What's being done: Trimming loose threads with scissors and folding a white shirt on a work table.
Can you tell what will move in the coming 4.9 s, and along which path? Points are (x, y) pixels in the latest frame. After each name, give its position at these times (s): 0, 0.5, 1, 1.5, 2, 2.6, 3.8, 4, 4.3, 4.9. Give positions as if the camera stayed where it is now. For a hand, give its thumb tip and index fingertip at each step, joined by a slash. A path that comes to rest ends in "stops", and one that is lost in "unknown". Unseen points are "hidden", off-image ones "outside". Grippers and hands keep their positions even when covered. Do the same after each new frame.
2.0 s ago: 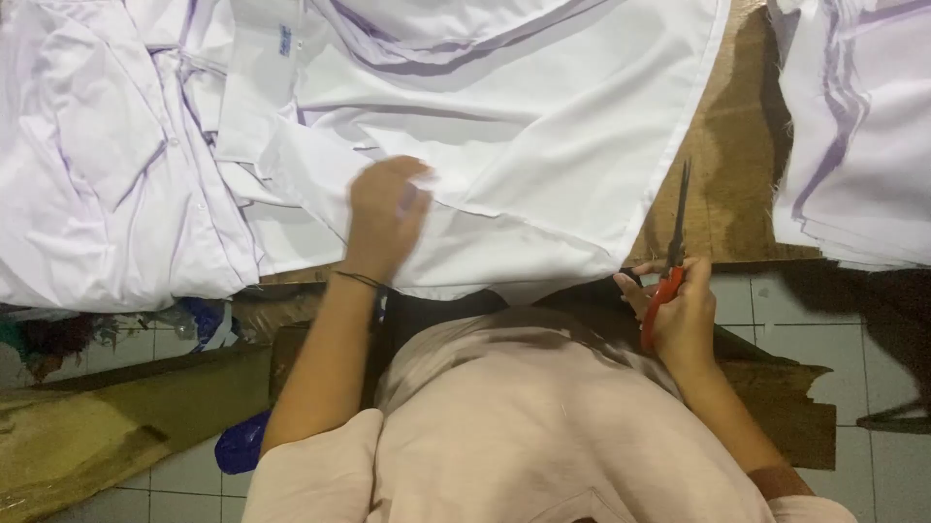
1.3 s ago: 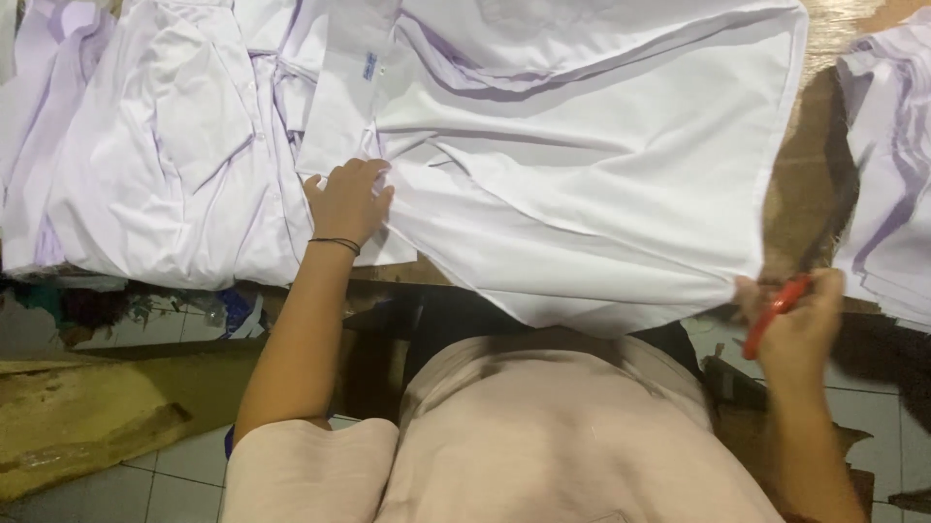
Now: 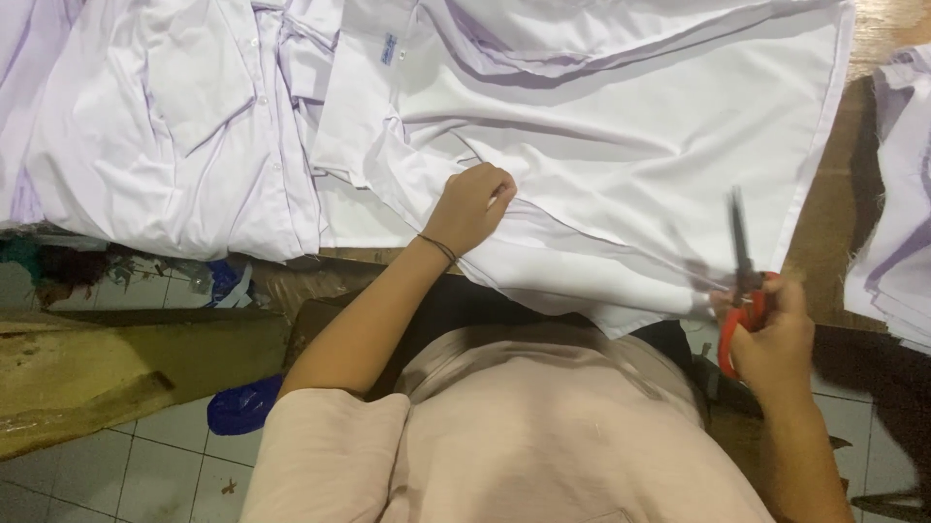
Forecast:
red-handled scissors: (746, 282) (644, 247) (671, 243) (631, 211) (639, 206) (681, 201) (669, 219) (681, 222) (683, 224) (666, 226)
white shirt with badge: (589, 145) (593, 148) (588, 143) (585, 149) (585, 148) (585, 148) (572, 147) (567, 147) (567, 148) (574, 151)
left hand: (504, 190)/(508, 203) (499, 170)/(504, 180) (440, 355)/(492, 329) (506, 195)/(504, 178) (504, 179)/(502, 178) (385, 152)/(390, 125) (378, 142)/(379, 154) (341, 107)/(340, 111) (336, 119)/(339, 122) (510, 186)/(512, 171)
right hand: (721, 310)/(754, 298) (629, 273)/(667, 247) (650, 266)/(690, 263) (605, 247)/(643, 231) (627, 238)/(646, 223) (643, 232)/(677, 225) (644, 258)/(676, 240) (648, 257)/(681, 236) (649, 257)/(683, 240) (655, 267)/(675, 243)

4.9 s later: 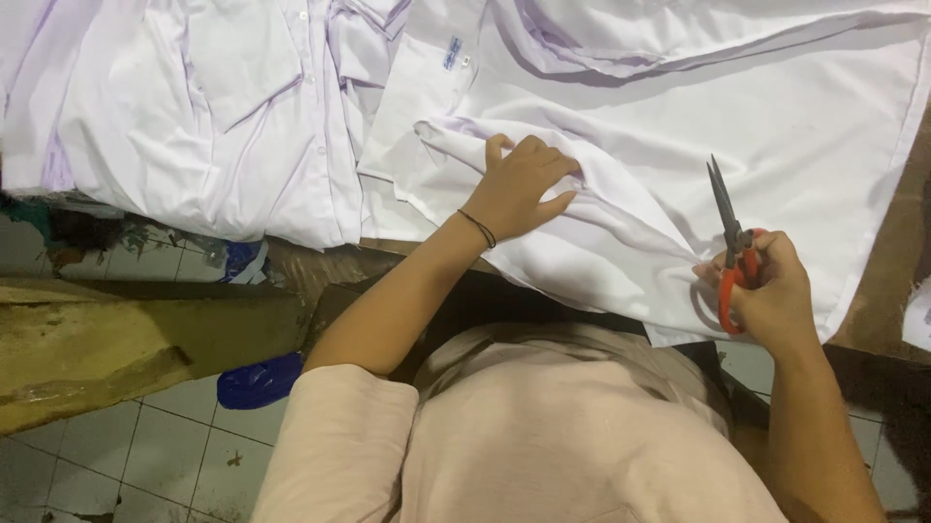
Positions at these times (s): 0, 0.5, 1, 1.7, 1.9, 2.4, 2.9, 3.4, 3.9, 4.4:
red-handled scissors: (735, 244) (729, 243) (725, 243) (718, 248) (711, 247) (706, 237) (693, 208) (691, 202) (734, 204) (879, 306)
left hand: (573, 192)/(575, 174) (589, 203)/(581, 198) (577, 203)/(569, 198) (572, 179)/(571, 183) (589, 196)/(592, 177) (592, 170)/(578, 183) (591, 166)/(580, 178) (584, 169)/(581, 182) (538, 136)/(529, 159) (419, 260)/(430, 245)
right hand: (716, 286)/(743, 263) (706, 273)/(736, 259) (698, 272)/(736, 261) (693, 276)/(726, 258) (714, 283)/(736, 266) (696, 275)/(734, 258) (691, 246)/(725, 215) (690, 238)/(732, 215) (731, 248)/(759, 217) (820, 303)/(848, 294)

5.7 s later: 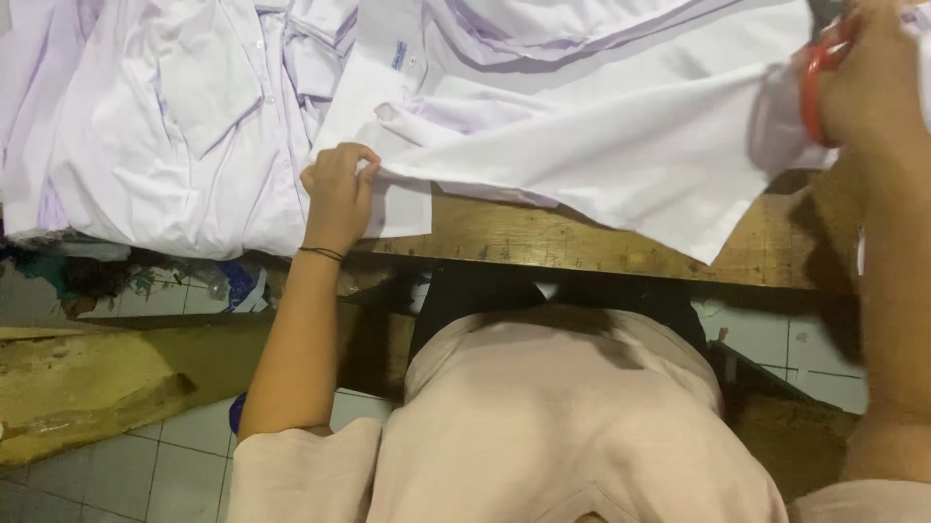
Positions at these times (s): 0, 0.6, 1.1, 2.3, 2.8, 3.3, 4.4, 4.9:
red-handled scissors: (826, 51) (718, 240) (768, 242) (817, 192) (853, 201) (861, 206) (806, 239) (806, 239)
white shirt with badge: (582, 109) (593, 116) (595, 115) (598, 135) (591, 131) (590, 125) (593, 125) (563, 171)
left hand: (369, 167)/(376, 168) (388, 197)/(399, 186) (373, 182)/(381, 192) (391, 197)/(394, 211) (437, 198)/(443, 197) (426, 217)/(427, 210) (328, 178)/(335, 173) (210, 190)/(153, 172)
right hand: (817, 62)/(834, 48) (674, 282)/(724, 251) (738, 246)/(755, 237) (769, 209)/(796, 206) (822, 220)/(854, 225) (819, 229)/(875, 227) (766, 274)/(747, 243) unknown

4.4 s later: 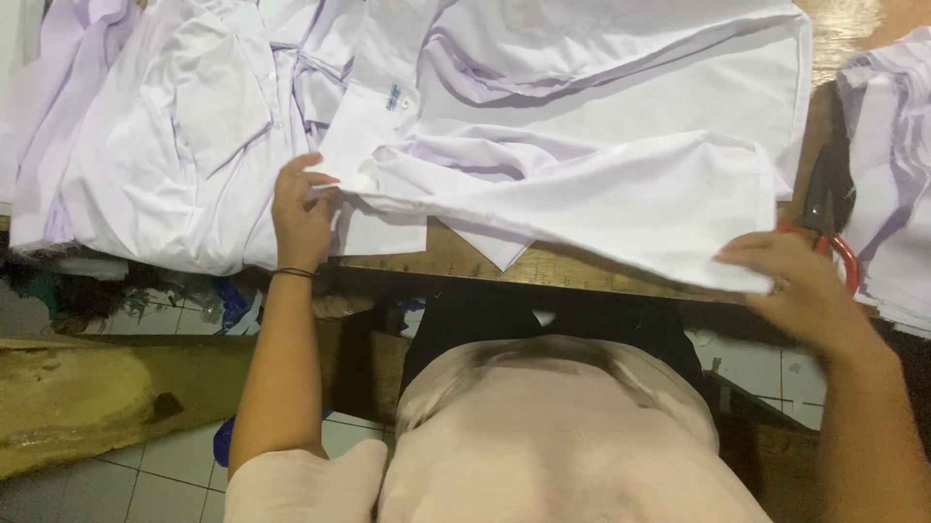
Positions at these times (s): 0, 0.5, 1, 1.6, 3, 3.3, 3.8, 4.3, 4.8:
white shirt with badge: (575, 145) (540, 186) (578, 182) (547, 167) (574, 200) stops
left hand: (329, 192)/(336, 188) (221, 185)/(171, 166) (362, 180)/(359, 152) (401, 260)/(397, 253) (446, 266)/(428, 291) (449, 268)/(433, 287) (444, 268)/(431, 277) (446, 269)/(436, 268) (433, 282)/(428, 271)

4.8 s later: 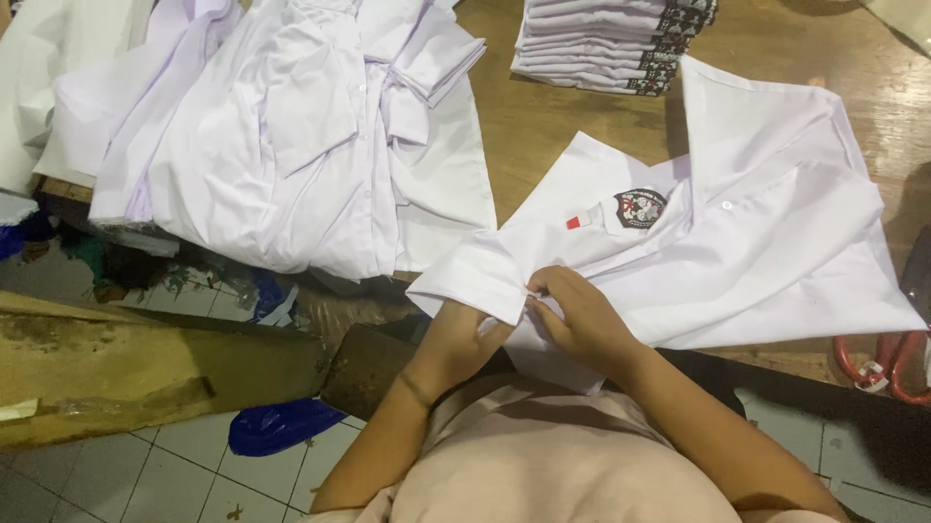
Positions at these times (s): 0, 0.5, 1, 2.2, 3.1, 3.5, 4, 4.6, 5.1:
left hand: (521, 320)/(514, 306) (524, 333)/(529, 275) (529, 296)/(525, 285) (531, 277)/(528, 282) (483, 283)/(480, 270) (573, 279)/(579, 237) (553, 239)/(549, 234) (550, 245)/(552, 241) (552, 240)/(554, 241)
right hand: (531, 302)/(529, 293) (532, 301)/(532, 296) (541, 290)/(539, 293) (537, 274)/(531, 280) (598, 257)/(591, 248) (606, 238)/(612, 237) (570, 278)/(571, 262) (587, 274)/(579, 261) (566, 276)/(575, 261)

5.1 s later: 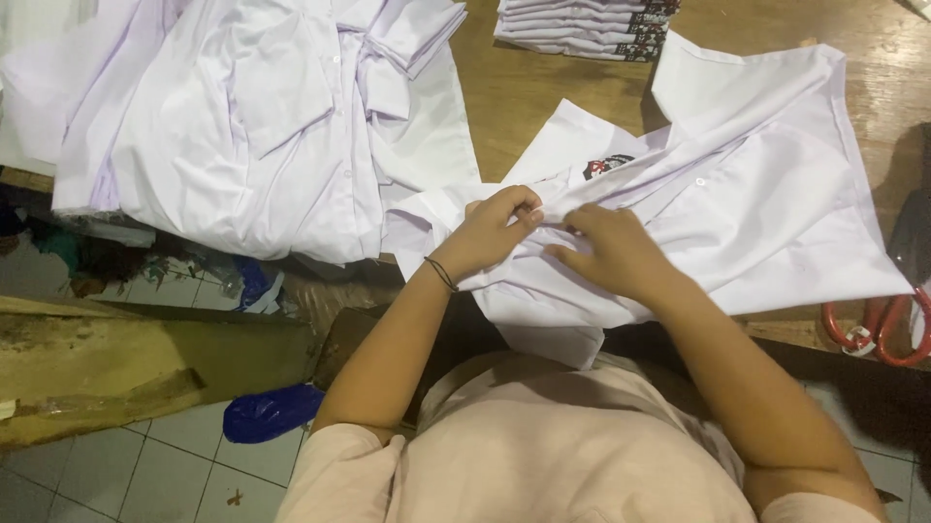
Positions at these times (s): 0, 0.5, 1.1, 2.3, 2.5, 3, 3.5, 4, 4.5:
left hand: (540, 214)/(541, 215) (543, 220)/(544, 220) (537, 218)/(536, 220) (534, 227)/(537, 226) (537, 230)/(537, 228) (520, 233)/(529, 240) (529, 234)/(538, 224) (531, 237)/(534, 233) (595, 209)/(585, 193)
right hand: (554, 251)/(563, 235) (539, 254)/(542, 248) (526, 258)/(529, 253) (536, 238)/(541, 211) (542, 239)/(542, 223) (540, 237)/(546, 228) (542, 229)/(541, 234) (603, 260)/(605, 222) (637, 267)/(641, 256)

